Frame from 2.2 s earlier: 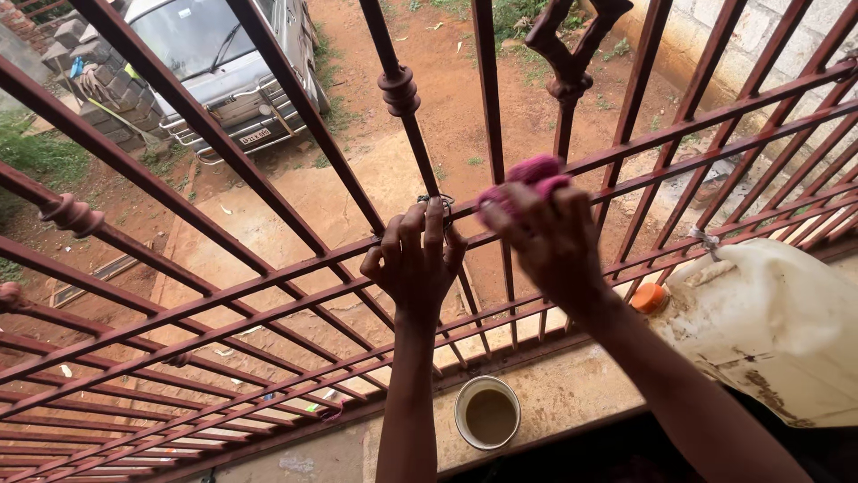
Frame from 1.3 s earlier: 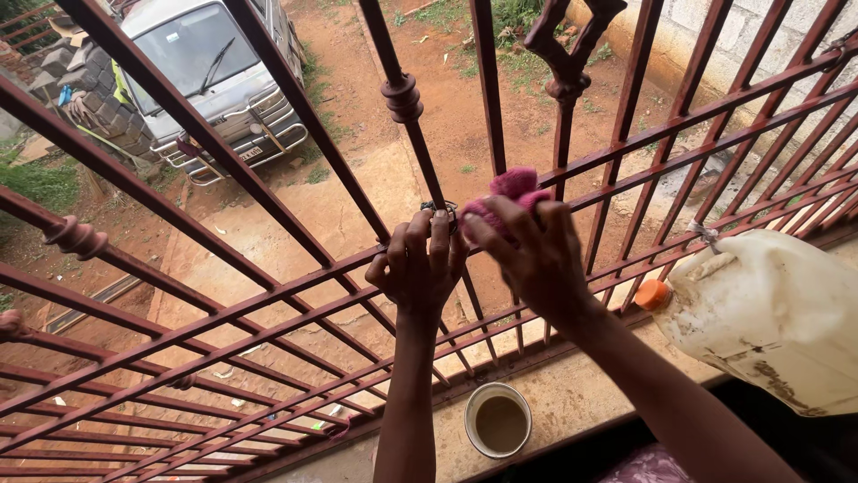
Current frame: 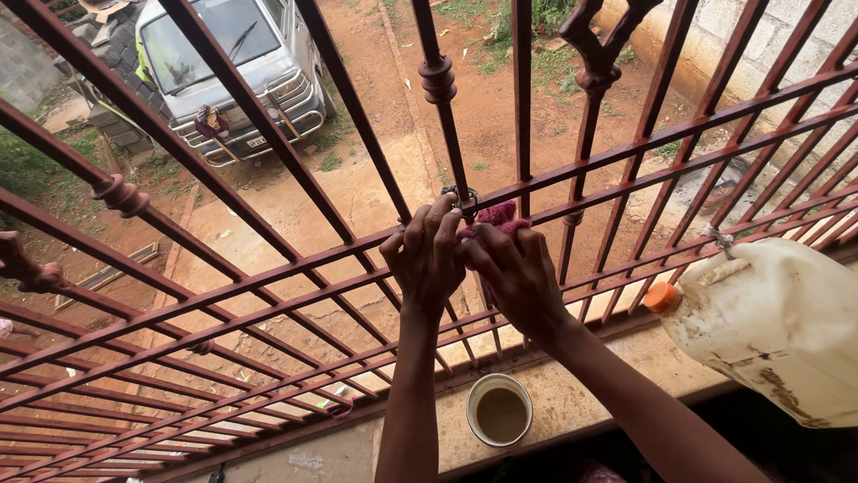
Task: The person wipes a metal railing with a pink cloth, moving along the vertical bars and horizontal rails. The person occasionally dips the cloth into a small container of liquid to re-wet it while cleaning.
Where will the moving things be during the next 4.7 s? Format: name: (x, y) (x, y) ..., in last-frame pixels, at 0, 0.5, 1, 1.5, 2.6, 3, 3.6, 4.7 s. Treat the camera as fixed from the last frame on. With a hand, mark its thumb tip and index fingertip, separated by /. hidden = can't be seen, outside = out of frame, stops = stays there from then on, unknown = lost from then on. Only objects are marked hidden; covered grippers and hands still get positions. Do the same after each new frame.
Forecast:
pink cloth: (497, 223) (590, 208) (484, 235) (460, 219) (372, 242) (312, 295) (455, 254) (494, 253)
left hand: (455, 224)/(453, 209) (448, 224)/(456, 215) (430, 254)/(427, 234) (335, 268)/(326, 246) (328, 283)/(302, 258) (278, 309)/(252, 293) (334, 285)/(281, 276) (306, 287)/(267, 278)
right hand: (481, 260)/(466, 242) (578, 227)/(568, 214) (476, 265)/(457, 254) (431, 247)/(418, 237) (357, 272)/(341, 265) (312, 329)/(277, 320) (447, 289)/(428, 273) (487, 282)/(474, 275)

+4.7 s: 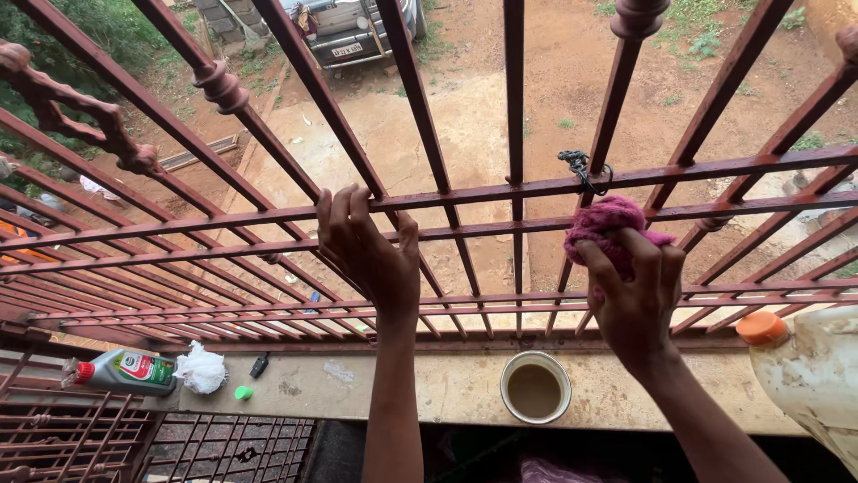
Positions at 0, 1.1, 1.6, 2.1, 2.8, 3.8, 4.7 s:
pink cloth: (611, 228) (554, 276) (554, 286) (520, 246) (513, 265) (513, 298) (456, 281)
left hand: (400, 214)/(368, 195) (513, 235)/(516, 224) (520, 240)/(519, 226) (485, 246)/(506, 220) (477, 266)/(484, 230) (430, 262)/(436, 239) (456, 304)/(453, 280)
right hand: (591, 257)/(582, 246) (534, 263)/(566, 251) (541, 276)/(573, 263) (523, 261)/(548, 232) (501, 268)/(519, 255) (495, 299)/(515, 283) (449, 281)/(462, 268)

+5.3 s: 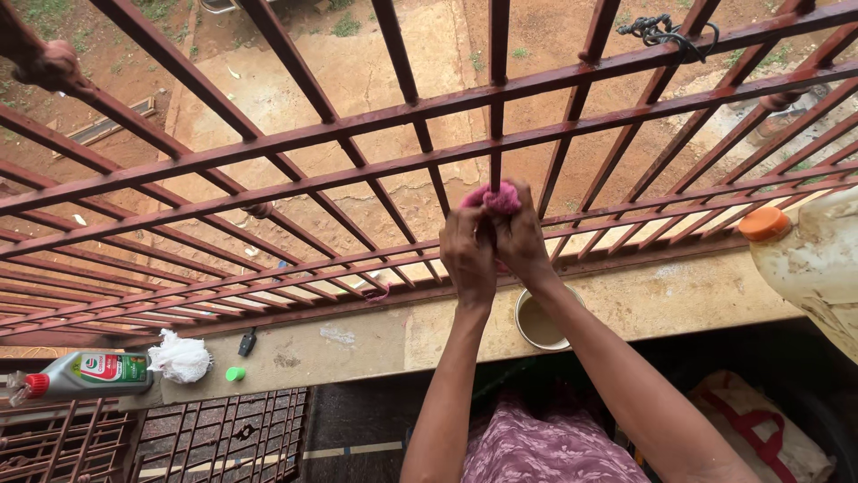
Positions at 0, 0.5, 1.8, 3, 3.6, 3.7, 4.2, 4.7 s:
pink cloth: (497, 201) (611, 210) (737, 136) (715, 133) (807, 151) (840, 121) (717, 178) (710, 167)
left hand: (489, 215)/(484, 209) (532, 210)/(526, 192) (581, 143)/(573, 136) (585, 139)/(577, 132) (672, 161)/(680, 135) (710, 140)/(707, 113) (737, 89)/(713, 94) (703, 96)/(689, 110)
right hand: (488, 202)/(496, 179) (641, 199)/(659, 182) (752, 108)/(783, 104) (701, 107)/(719, 112) (798, 136)/(793, 131) (819, 105)/(831, 98) (702, 163)/(718, 143) (689, 154)/(702, 150)

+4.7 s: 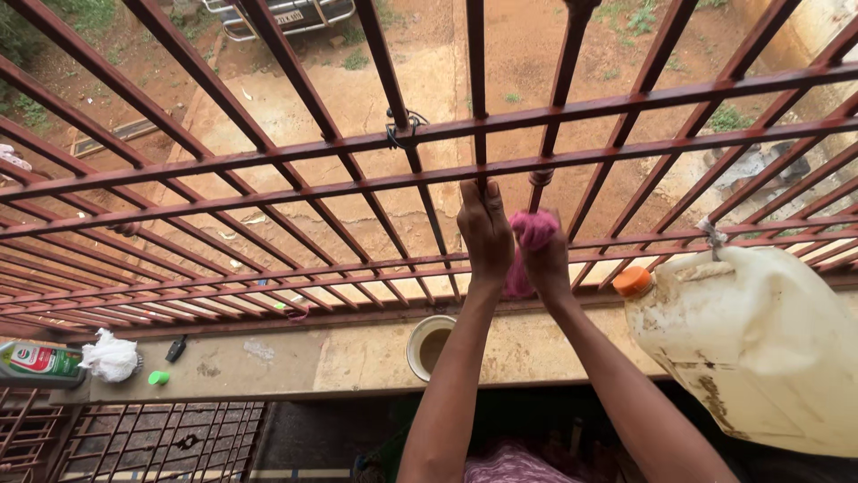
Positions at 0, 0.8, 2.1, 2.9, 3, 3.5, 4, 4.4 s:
pink cloth: (531, 235) (644, 167) (646, 295) (646, 185) (636, 207) (674, 187) (679, 190) (638, 207)
left hand: (490, 178)/(490, 187) (632, 145)/(620, 124) (642, 254)/(643, 237) (587, 193)/(608, 171) (591, 195)/(611, 176) (596, 207)/(618, 217) (599, 208)/(618, 203) (598, 219)/(616, 219)
right hand: (516, 222)/(523, 220) (600, 165)/(613, 164) (669, 233)/(651, 195) (622, 214)/(646, 177) (613, 232)/(628, 194) (646, 194)/(705, 160) (648, 225)/(686, 172) (621, 238)/(640, 184)

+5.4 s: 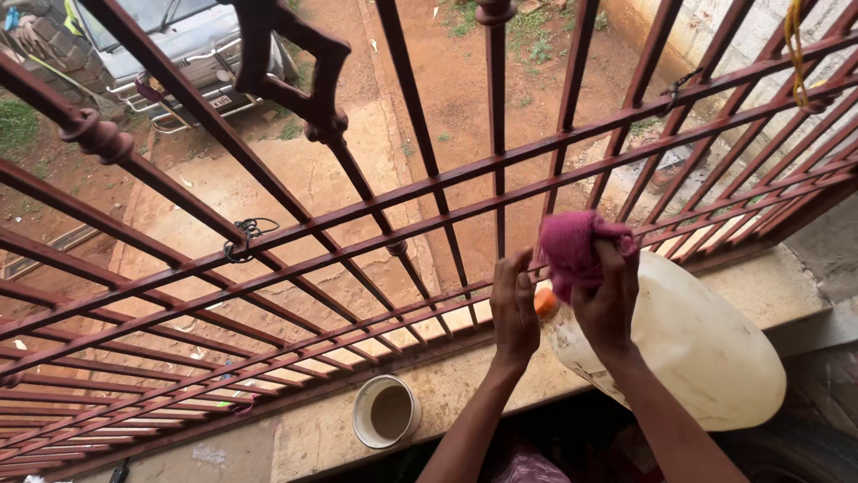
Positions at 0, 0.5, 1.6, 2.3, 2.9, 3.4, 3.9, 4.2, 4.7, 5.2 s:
pink cloth: (579, 247) (535, 243) (570, 251) (605, 236) (610, 221) (701, 164) (648, 211) (692, 159) (656, 223) (745, 146)
left hand: (518, 270)/(526, 246) (489, 254)/(520, 231) (522, 266)/(529, 245) (546, 237)/(573, 213) (556, 256)/(563, 228) (622, 217)/(616, 197) (584, 221)/(610, 207) (596, 222)/(610, 202) (621, 233)/(626, 224) (667, 193)/(668, 176)
right hand: (562, 261)/(589, 230) (532, 267)/(524, 252) (571, 277)/(569, 256) (601, 259)/(602, 242) (603, 251)/(590, 228) (684, 199)/(685, 177) (645, 237)/(637, 214) (679, 193)/(685, 174) (663, 250)/(645, 232) (723, 178)/(737, 150)

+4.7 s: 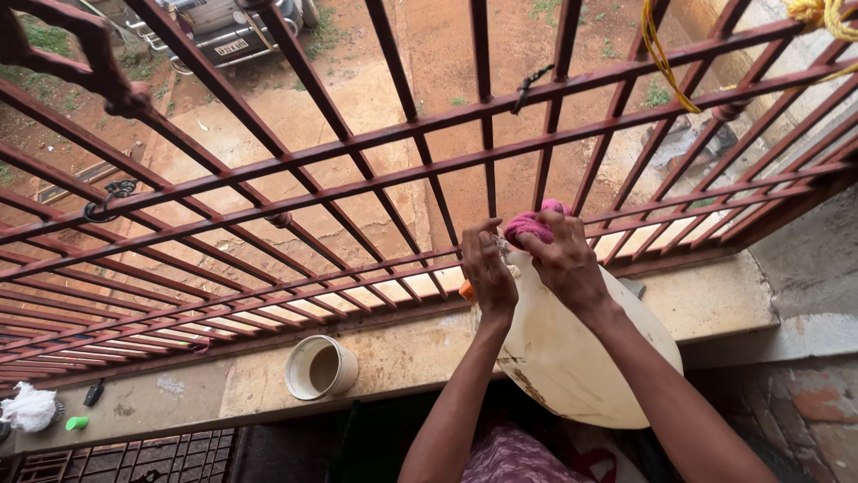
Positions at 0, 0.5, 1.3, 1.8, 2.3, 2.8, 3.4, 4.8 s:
pink cloth: (530, 227) (581, 158) (585, 223) (625, 149) (606, 199) (610, 172) (706, 126) (656, 197)
left hand: (482, 235)/(501, 225) (532, 198)/(557, 178) (535, 219)/(547, 212) (558, 194)/(583, 180) (561, 210)/(569, 194) (565, 205)/(573, 176) (620, 184)/(633, 162) (615, 194)/(633, 194)
right hand: (537, 254)/(515, 235) (567, 189)/(567, 163) (583, 235)/(579, 222) (612, 177)/(615, 151) (598, 218)/(601, 192) (598, 200)/(600, 175) (672, 167)/(682, 148) (640, 214)/(649, 196)

